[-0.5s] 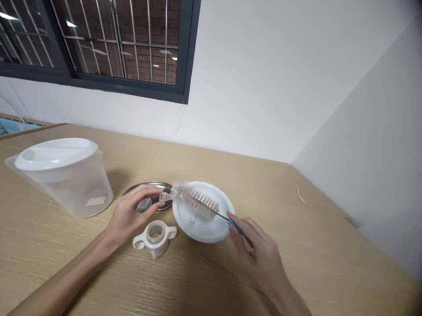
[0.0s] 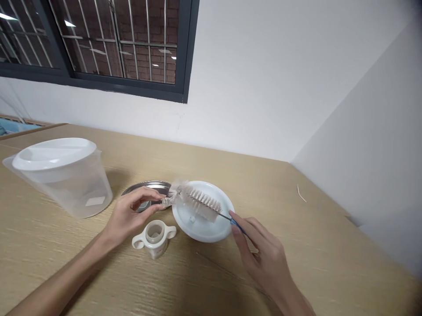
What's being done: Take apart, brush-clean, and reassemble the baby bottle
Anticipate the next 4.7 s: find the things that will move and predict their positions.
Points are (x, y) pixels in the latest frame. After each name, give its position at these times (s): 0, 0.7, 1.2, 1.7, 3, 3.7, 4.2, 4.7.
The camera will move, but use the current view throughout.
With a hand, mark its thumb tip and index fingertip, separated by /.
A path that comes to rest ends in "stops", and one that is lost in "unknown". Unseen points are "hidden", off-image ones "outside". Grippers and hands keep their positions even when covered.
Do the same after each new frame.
bottle brush with white bristles and blue handle: (207, 205) (207, 208) (210, 204) (212, 200) (236, 188) (217, 199) (203, 211) (200, 211)
clear silicone bottle nipple: (167, 201) (168, 201) (167, 202) (164, 199) (164, 263) (165, 207) (165, 203) (163, 202)
left hand: (162, 206)/(161, 199) (160, 207)/(161, 200) (159, 207)/(160, 199) (162, 208)/(159, 191) (175, 273)/(156, 233) (167, 216)/(162, 196) (168, 209)/(153, 182) (166, 210)/(153, 182)
right hand: (237, 230)/(229, 213) (240, 233)/(232, 216) (241, 231)/(233, 214) (242, 227)/(236, 212) (252, 218)/(251, 208) (243, 224)/(238, 217) (232, 232)/(228, 220) (230, 232)/(227, 221)

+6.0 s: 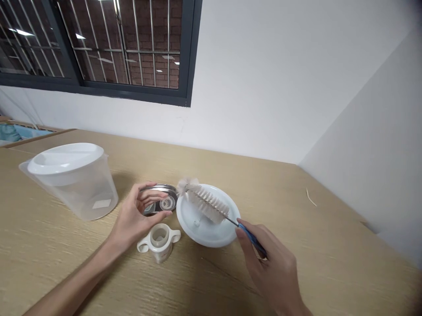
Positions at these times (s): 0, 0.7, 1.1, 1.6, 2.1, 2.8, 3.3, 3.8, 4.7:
bottle brush with white bristles and blue handle: (212, 206) (209, 213) (207, 216) (209, 216) (214, 214) (210, 217) (210, 214) (213, 210) (218, 204)

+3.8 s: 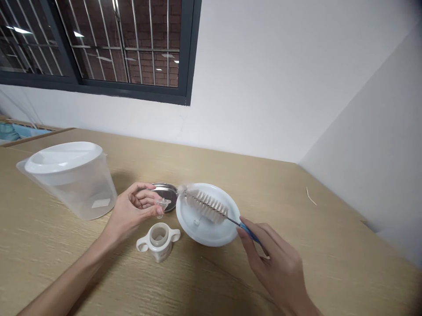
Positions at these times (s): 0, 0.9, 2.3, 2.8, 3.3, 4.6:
bottle brush with white bristles and blue handle: (213, 209) (218, 203) (218, 204) (219, 204) (223, 202) (219, 209)
left hand: (165, 205)/(153, 189) (164, 214)/(153, 192) (163, 214)/(150, 192) (164, 215)/(147, 191) (163, 217)/(148, 185) (165, 208)/(155, 182)
right hand: (243, 232)/(240, 223) (245, 231)/(242, 223) (245, 230)/(242, 222) (247, 231)/(244, 222) (251, 228)/(247, 222) (247, 232)/(244, 222)

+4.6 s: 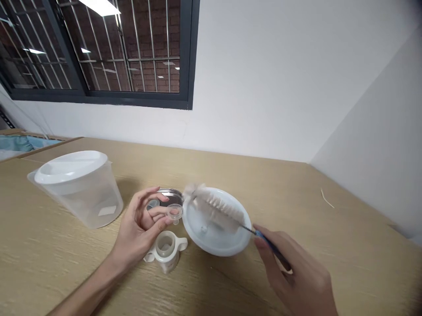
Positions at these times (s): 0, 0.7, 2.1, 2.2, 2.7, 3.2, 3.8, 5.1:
bottle brush with white bristles and blue handle: (227, 216) (228, 215) (224, 212) (220, 218) (215, 225) (218, 220) (224, 218) (225, 216)
left hand: (170, 216)/(159, 189) (173, 219)/(157, 191) (172, 222)/(153, 194) (173, 223)/(154, 193) (175, 224)/(157, 193) (175, 225)/(157, 194) (170, 223)/(155, 196) (172, 222)/(154, 196)
right hand: (260, 241)/(255, 230) (261, 242)/(255, 233) (256, 243)/(252, 232) (254, 247)/(248, 234) (253, 249)/(247, 236) (253, 246)/(249, 235) (259, 244)/(253, 234) (262, 243)/(257, 234)

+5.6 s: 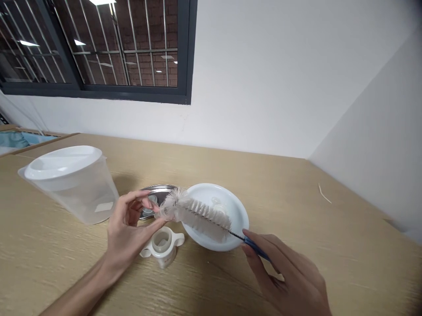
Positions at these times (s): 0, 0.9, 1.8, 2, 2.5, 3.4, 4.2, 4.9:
bottle brush with white bristles and blue handle: (210, 221) (211, 221) (210, 217) (208, 219) (206, 222) (211, 220) (223, 208) (207, 221)
right hand: (250, 246)/(247, 234) (247, 247)/(243, 235) (244, 245)/(240, 237) (243, 246)/(238, 238) (244, 248)/(240, 239) (248, 245)/(244, 238) (257, 237)/(256, 231) (242, 246)/(238, 241)

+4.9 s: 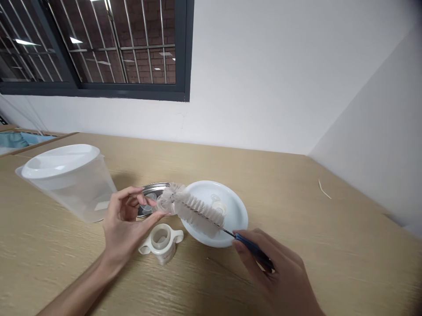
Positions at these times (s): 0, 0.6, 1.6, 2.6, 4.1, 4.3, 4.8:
bottle brush with white bristles and blue handle: (205, 218) (211, 218) (203, 219) (223, 202) (221, 202) (208, 213) (217, 204)
left hand: (163, 212)/(143, 190) (164, 218)/(147, 198) (160, 212)/(141, 192) (166, 210)/(153, 186) (167, 208)/(155, 192) (167, 209)/(156, 191) (164, 209)/(151, 194)
right hand: (240, 242)/(236, 237) (251, 241)/(249, 234) (237, 242)/(233, 238) (253, 228)/(251, 224) (251, 229)/(247, 226) (243, 236)/(239, 231) (248, 233)/(244, 229)

